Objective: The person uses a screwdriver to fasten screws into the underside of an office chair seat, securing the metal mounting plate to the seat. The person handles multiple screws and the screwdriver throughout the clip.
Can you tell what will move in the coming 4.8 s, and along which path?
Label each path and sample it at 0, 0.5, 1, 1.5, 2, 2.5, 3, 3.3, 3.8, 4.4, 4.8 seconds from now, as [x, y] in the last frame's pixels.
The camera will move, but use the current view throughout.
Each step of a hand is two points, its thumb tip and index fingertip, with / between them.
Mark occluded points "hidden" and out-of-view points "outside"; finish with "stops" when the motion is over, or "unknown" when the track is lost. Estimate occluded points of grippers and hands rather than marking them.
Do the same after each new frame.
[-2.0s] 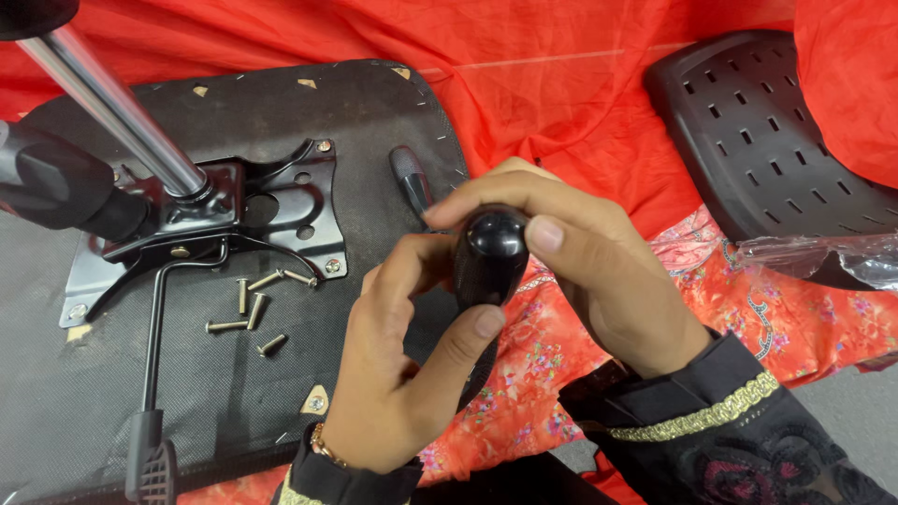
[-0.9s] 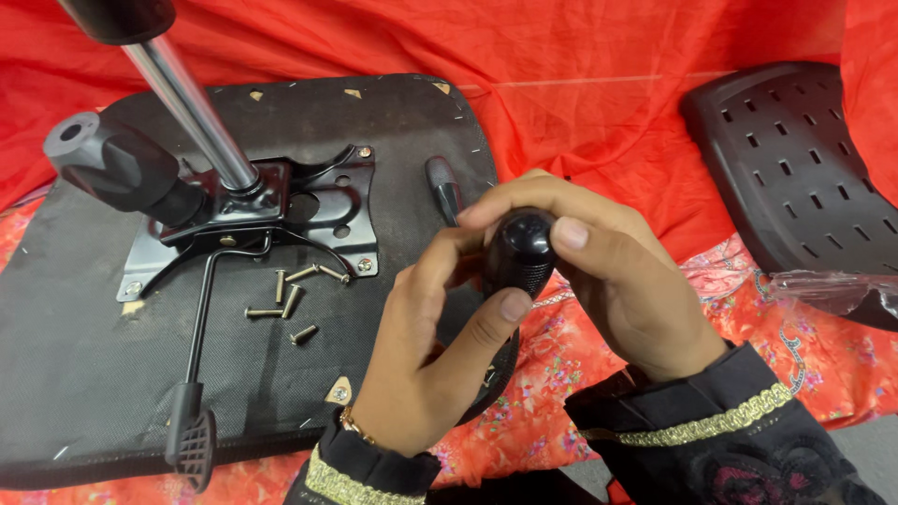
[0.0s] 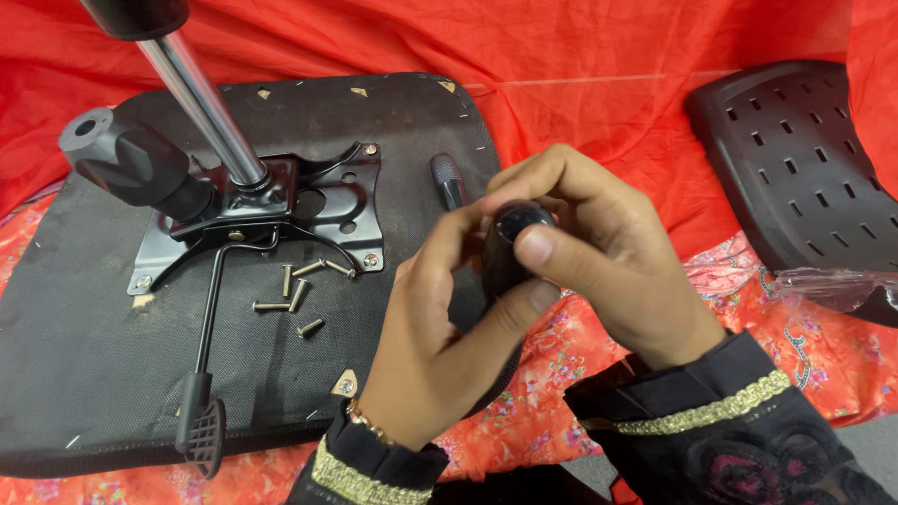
large screwdriver with black ribbed handle: [509, 267] [518, 267] [530, 271] [542, 266] [542, 268] [534, 285] [522, 287] [517, 288] [512, 283] [528, 285] [537, 278]
left hand: [547, 284]/[517, 217] [549, 295]/[531, 242] [553, 303]/[523, 244] [558, 297]/[539, 247] [568, 307]/[546, 236] [519, 376]/[498, 312] [491, 406]/[481, 386] [489, 401]/[483, 384] [536, 344]/[511, 286] [520, 319]/[526, 291] [477, 302]/[495, 288]
right hand: [523, 237]/[497, 202] [526, 231]/[486, 205] [560, 216]/[497, 214] [527, 252]/[533, 209] [518, 258]/[527, 224] [580, 223]/[511, 222] [551, 239]/[497, 211] [550, 259]/[502, 215] [529, 262]/[498, 202] [519, 274]/[514, 196] [537, 276]/[544, 199]

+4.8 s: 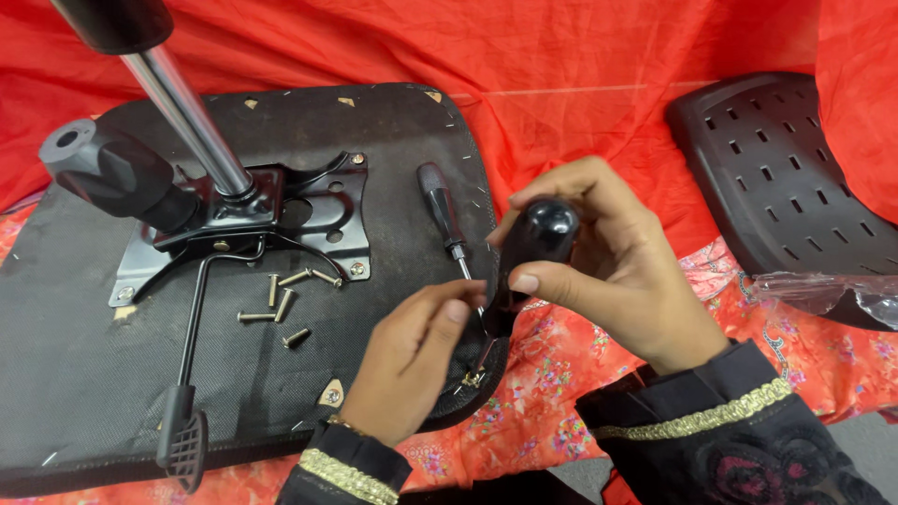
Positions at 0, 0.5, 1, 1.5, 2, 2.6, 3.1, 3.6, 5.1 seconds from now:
large screwdriver with black ribbed handle: [516, 281] [551, 275] [543, 271] [534, 257] [554, 161] [549, 69] [551, 29] [537, 27] outside
silver screw: [326, 276] [338, 281] [345, 283] [350, 285] [346, 187] [399, 83] [417, 43] [430, 30] [426, 4]
silver screw: [473, 379] [480, 375] [493, 376] [491, 344] [491, 344] hidden hidden hidden hidden
left hand: [459, 304]/[477, 290] [346, 301]/[349, 273] [349, 303]/[349, 281] [345, 292]/[346, 283] [338, 217]/[322, 208] [395, 113]/[390, 103] [417, 76]/[413, 69] [427, 64]/[425, 56] [427, 32]/[428, 23]
right hand: [517, 279]/[523, 203] [549, 234]/[571, 198] [544, 248]/[540, 196] [514, 275]/[532, 186] [573, 109]/[568, 106] [572, 45]/[579, 27] [583, 1]/[569, 14] [555, 15]/[563, 15] outside

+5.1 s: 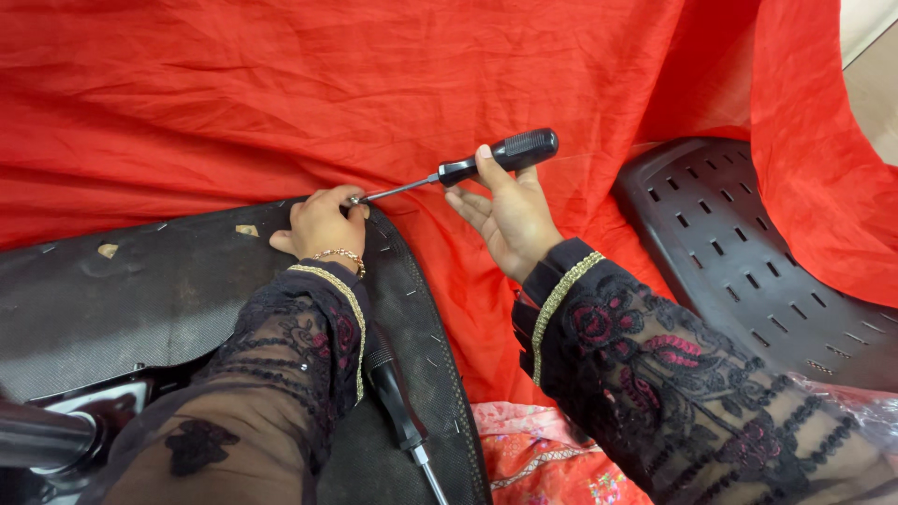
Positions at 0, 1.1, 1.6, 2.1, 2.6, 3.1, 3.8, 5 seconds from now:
large screwdriver with black ribbed handle: [457, 171] [417, 133] [416, 126] [401, 118] [406, 110] [382, 102] [350, 105] [368, 93]
silver screw: [351, 202] [347, 200] [351, 199] hidden hidden hidden hidden [371, 192]
left hand: [359, 208]/[358, 197] [359, 201]/[355, 198] [360, 202]/[354, 195] [358, 201]/[354, 196] [356, 197]/[353, 193] [374, 177]/[361, 166] [382, 176]/[371, 171] [381, 197]/[366, 187]
right hand: [483, 150]/[491, 152] [420, 119]/[436, 100] [413, 131]/[431, 89] [393, 124]/[400, 97] [386, 132]/[400, 93] [364, 139]/[368, 110] [365, 142]/[356, 138] [368, 147]/[362, 129]

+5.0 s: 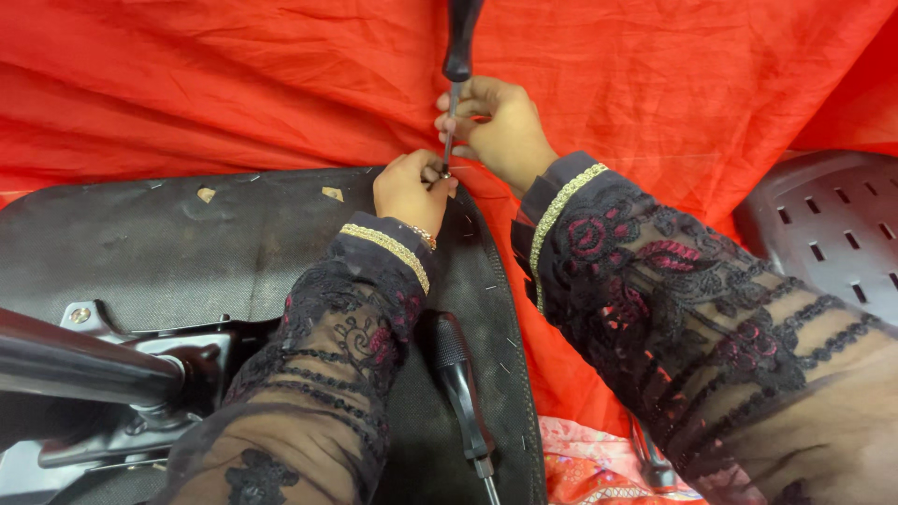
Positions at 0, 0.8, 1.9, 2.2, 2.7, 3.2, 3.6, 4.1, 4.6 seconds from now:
large screwdriver with black ribbed handle: [457, 63] [463, 67] [467, 70] [471, 71] [459, 67] [474, 61] [460, 70] [457, 83] [465, 81]
left hand: [453, 180]/[439, 167] [457, 171]/[443, 165] [450, 168]/[444, 159] [462, 168]/[435, 164] [459, 170]/[443, 160] [448, 170]/[447, 158] [435, 156]/[427, 125] [479, 92]/[447, 72] [472, 93]/[453, 83]
right hand: [450, 124]/[445, 104] [451, 123]/[448, 116] [439, 124]/[460, 111] [440, 128]/[445, 121] [442, 126]/[444, 117] [445, 125]/[450, 113] [446, 128]/[443, 124] [451, 134]/[456, 126] [449, 125]/[452, 131]

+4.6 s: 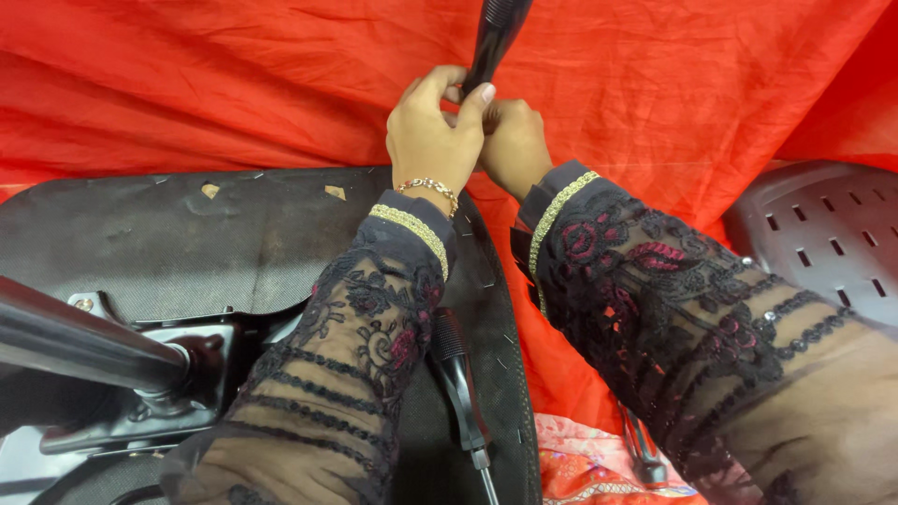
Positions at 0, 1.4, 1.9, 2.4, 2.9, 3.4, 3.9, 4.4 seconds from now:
large screwdriver with black ribbed handle: [478, 79] [458, 73] [458, 74] [454, 79] [450, 79] [452, 77] [460, 73] [472, 69]
left hand: [486, 91]/[467, 80] [468, 79]/[441, 60] [475, 78]/[456, 61] [469, 90]/[451, 66] [479, 81]/[440, 62] [479, 72]/[459, 60] [478, 84]/[452, 59] [484, 101]/[459, 74]
right hand: [460, 123]/[463, 129] [459, 140]/[457, 116] [454, 141]/[456, 125] [459, 131]/[461, 133] [458, 126]/[456, 122] [453, 131]/[460, 128] [467, 117]/[461, 108] [471, 117]/[468, 108]

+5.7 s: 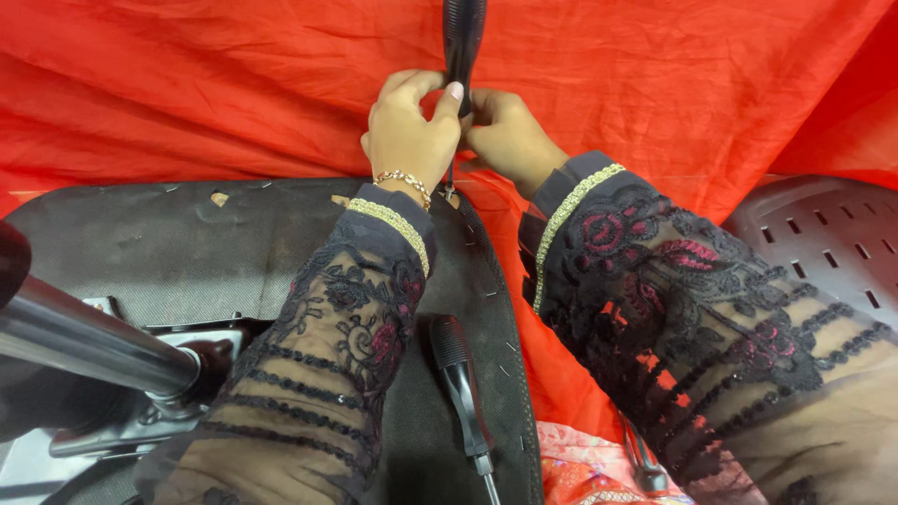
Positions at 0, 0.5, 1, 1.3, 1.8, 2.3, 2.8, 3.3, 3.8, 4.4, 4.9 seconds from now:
left hand: [460, 85]/[444, 78] [467, 86]/[440, 80] [471, 96]/[443, 78] [476, 101]/[458, 85] [486, 104]/[463, 93] [476, 100]/[457, 92] [473, 101]/[446, 86] [471, 101]/[445, 82] [465, 101]/[448, 78] [465, 102]/[448, 91] [461, 100]/[442, 80]
right hand: [454, 126]/[445, 112] [451, 146]/[449, 137] [457, 149]/[453, 140] [455, 153]/[454, 135] [460, 158]/[464, 148] [457, 156]/[459, 151] [457, 154]/[458, 143] [455, 152]/[452, 144] stops

